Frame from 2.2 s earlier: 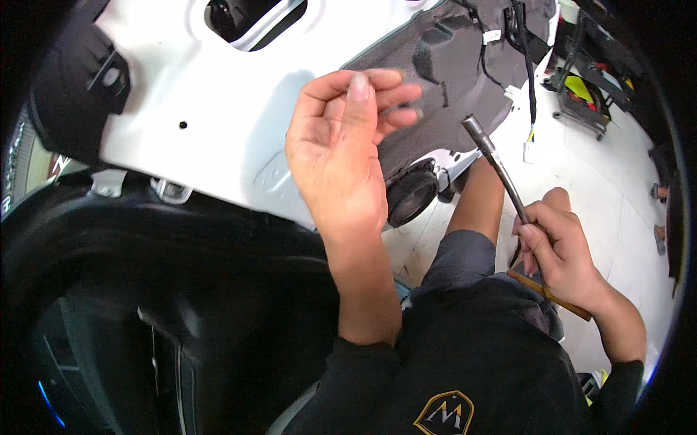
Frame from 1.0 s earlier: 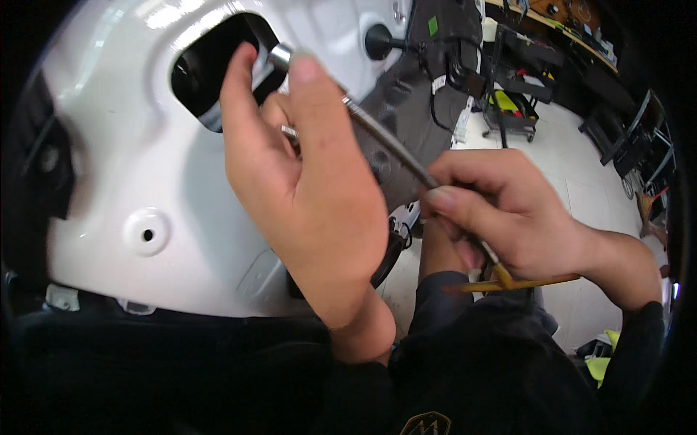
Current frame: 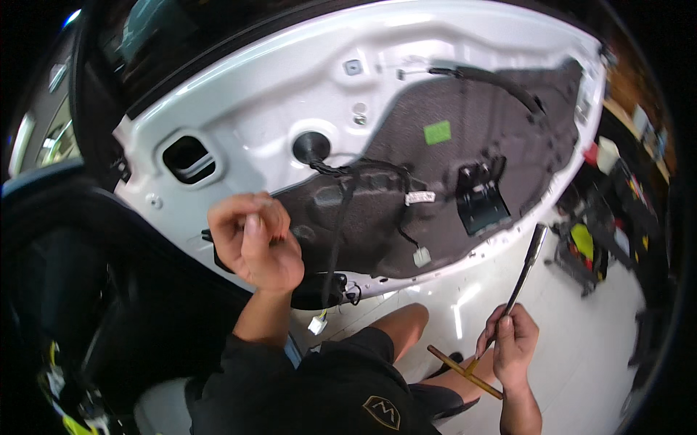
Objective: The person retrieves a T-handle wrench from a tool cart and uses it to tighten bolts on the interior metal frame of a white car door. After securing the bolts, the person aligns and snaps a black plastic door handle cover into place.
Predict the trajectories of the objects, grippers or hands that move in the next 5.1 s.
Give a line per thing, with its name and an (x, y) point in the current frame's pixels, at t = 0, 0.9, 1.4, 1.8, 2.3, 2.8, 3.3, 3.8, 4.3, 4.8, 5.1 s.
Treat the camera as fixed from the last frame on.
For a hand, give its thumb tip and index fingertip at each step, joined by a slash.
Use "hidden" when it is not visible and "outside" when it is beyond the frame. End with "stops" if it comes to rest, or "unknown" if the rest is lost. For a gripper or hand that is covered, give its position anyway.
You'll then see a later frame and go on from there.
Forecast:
yellow T-handle socket wrench: (509, 309) (349, 298) (283, 248) (275, 204) (250, 223) (260, 222) (241, 272) (262, 242) (254, 231) (258, 221) (276, 232)
left hand: (250, 217)/(253, 203) (225, 216)/(232, 198) (211, 219)/(226, 199) (217, 220)/(217, 196) (239, 250)/(232, 257) (250, 250)/(245, 256) (253, 247)/(246, 253) (240, 225)/(243, 229) (240, 214)/(222, 224) (247, 219)/(222, 223) (244, 230)/(250, 231)
right hand: (503, 314)/(488, 322) (353, 315)/(351, 317) (232, 203)/(226, 214) (227, 161)/(218, 172) (208, 151)/(205, 161) (233, 152)/(213, 158) (260, 296)/(223, 310) (325, 318)/(268, 362) (303, 196)/(286, 168) (229, 183)/(214, 178) (240, 184)/(211, 176)

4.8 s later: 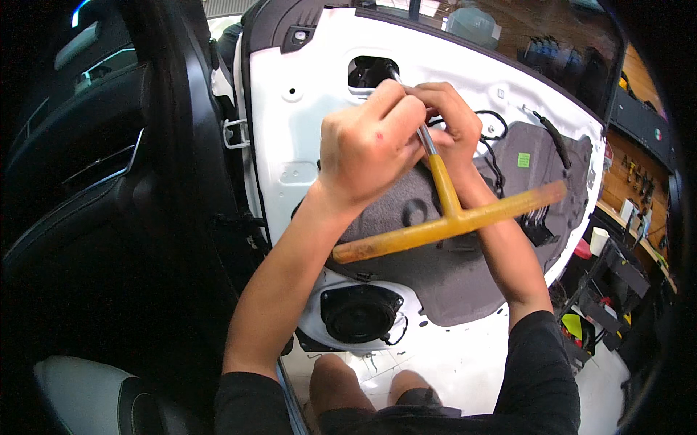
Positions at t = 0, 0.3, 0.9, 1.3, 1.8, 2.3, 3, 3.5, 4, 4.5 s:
yellow T-handle socket wrench: (430, 148) (442, 165) (428, 167) (440, 168) (450, 161) (445, 163) (454, 161) (459, 159) (455, 159) (442, 171)
left hand: (434, 135)/(418, 120) (417, 148)/(439, 141) (411, 150)/(437, 136) (425, 149)/(430, 137) (421, 140)/(431, 134) (428, 150)/(431, 140) (429, 145)/(435, 139) (423, 139)/(439, 132) (418, 141)/(434, 135) (379, 97)/(379, 85)
right hand: (406, 113)/(410, 94) (409, 122)/(404, 94) (396, 116)/(395, 89) (395, 113)/(393, 86) (398, 107)/(397, 83) (392, 103)/(393, 77) (397, 103)/(399, 84) (402, 104)/(399, 81) (397, 101)/(401, 87) (400, 107)/(397, 91)

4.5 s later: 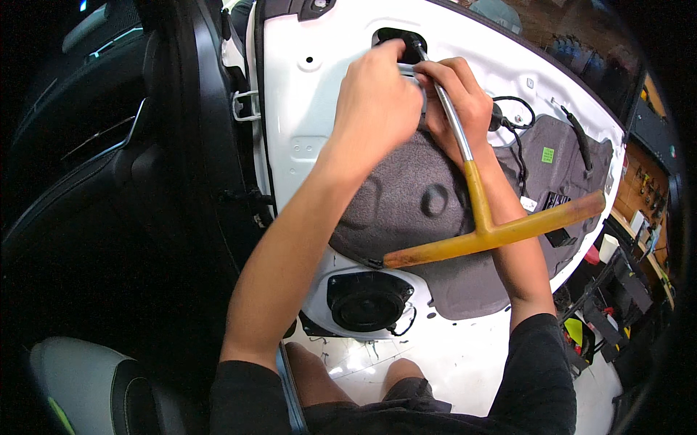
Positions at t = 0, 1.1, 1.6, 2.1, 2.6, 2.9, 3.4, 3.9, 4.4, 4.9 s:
yellow T-handle socket wrench: (466, 154) (436, 154) (447, 144) (450, 142) (447, 167) (441, 218) (461, 235) (442, 161) (441, 142) (448, 126)
left hand: (402, 71)/(402, 58) (396, 52)/(398, 60) (391, 33)/(401, 33) (399, 36)/(411, 34) (396, 39)/(408, 40) (411, 34)/(402, 43) (293, 37)/(306, 29) (374, 59)/(370, 44) (416, 107)/(407, 93) (503, 197)/(484, 183)
right hand: (424, 83)/(422, 65) (423, 91)/(418, 67) (425, 80)/(427, 63) (435, 89)/(426, 68) (427, 101)/(426, 80) (423, 129)/(426, 111) (427, 139)/(429, 124) (414, 84)/(410, 69) (402, 73)/(412, 70) (478, 121)/(462, 64)

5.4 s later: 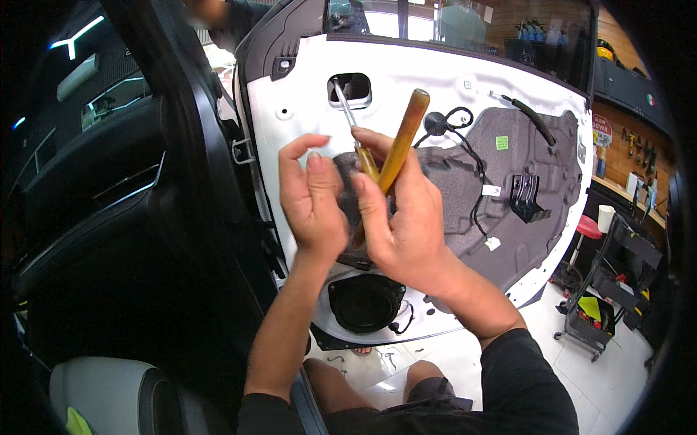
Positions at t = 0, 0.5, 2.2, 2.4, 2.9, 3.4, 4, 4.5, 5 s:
yellow T-handle socket wrench: (359, 146) (359, 119) (373, 145) (373, 150) (367, 152) (352, 150) (346, 145) (357, 148) (341, 149)
left hand: (319, 154)/(322, 133) (352, 127)/(371, 108) (352, 131)/(373, 106) (347, 132)/(370, 116) (352, 130)/(370, 106) (345, 127)/(358, 115) (347, 129)/(363, 118) (353, 146)/(376, 123) (345, 137)/(362, 124)
right hand: (361, 185)/(366, 138) (392, 194)/(361, 168) (340, 108)/(348, 96) (340, 115)/(338, 95) (346, 114)/(344, 100) (343, 117)/(343, 93) (334, 112)/(336, 95) stops

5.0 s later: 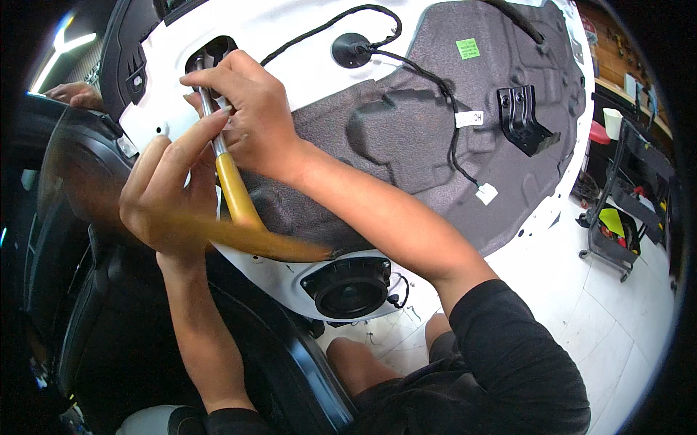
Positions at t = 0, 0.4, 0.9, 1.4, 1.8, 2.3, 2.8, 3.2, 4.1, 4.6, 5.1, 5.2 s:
yellow T-handle socket wrench: (221, 150) (235, 176) (217, 180) (224, 177) (197, 171) (199, 158) (201, 166) (200, 165) (211, 135) (197, 137) (169, 165) (171, 165)
left hand: (213, 136)/(217, 113) (242, 144)/(246, 119) (228, 148)/(222, 125) (225, 160)/(233, 133) (228, 144)/(215, 114) (216, 140)/(186, 121) (211, 150)/(210, 125) (214, 147)/(188, 135) (219, 130)/(202, 116) (207, 130)/(185, 128) (199, 129)/(172, 170) (199, 131)/(172, 172)
right hand: (199, 108)/(192, 92) (202, 115)/(194, 91) (199, 124)/(188, 98) (199, 111)/(190, 90) (200, 110)/(186, 92) (189, 105)/(182, 88) (213, 91)/(195, 69) (193, 61)/(182, 67) (192, 38)/(185, 51) (204, 31)/(195, 36) (204, 26)/(187, 31) (203, 28)/(188, 32)

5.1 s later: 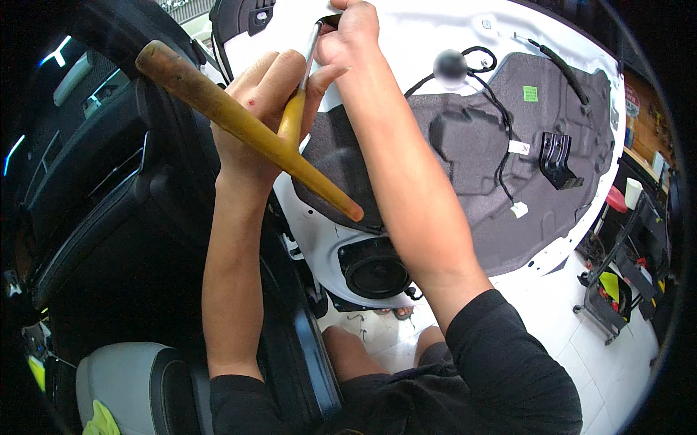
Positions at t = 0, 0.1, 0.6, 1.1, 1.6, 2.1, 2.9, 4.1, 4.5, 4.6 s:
yellow T-handle socket wrench: (301, 89) (305, 90) (295, 127) (341, 293) (480, 311) (474, 326) (555, 390) outside outside outside
small silver bolt: hidden hidden hidden (510, 99) (487, 207) (448, 299) hidden hidden hidden hidden
left hand: (343, 73)/(302, 95) (344, 74)/(302, 96) (338, 88)/(314, 98) (240, 373)/(292, 327) (432, 324)/(468, 326) (395, 301)/(439, 303) (459, 371)/(530, 392) (275, 380)/(300, 431) (346, 431)/outside (364, 429)/outside
right hand: outside outside (327, 8)/(311, 10) (522, 105)/(505, 77) (500, 318)/(491, 316) (471, 307)/(460, 293) (639, 241)/(605, 254) (425, 75)/(419, 97) (358, 77)/(351, 64) (359, 79)/(349, 58)

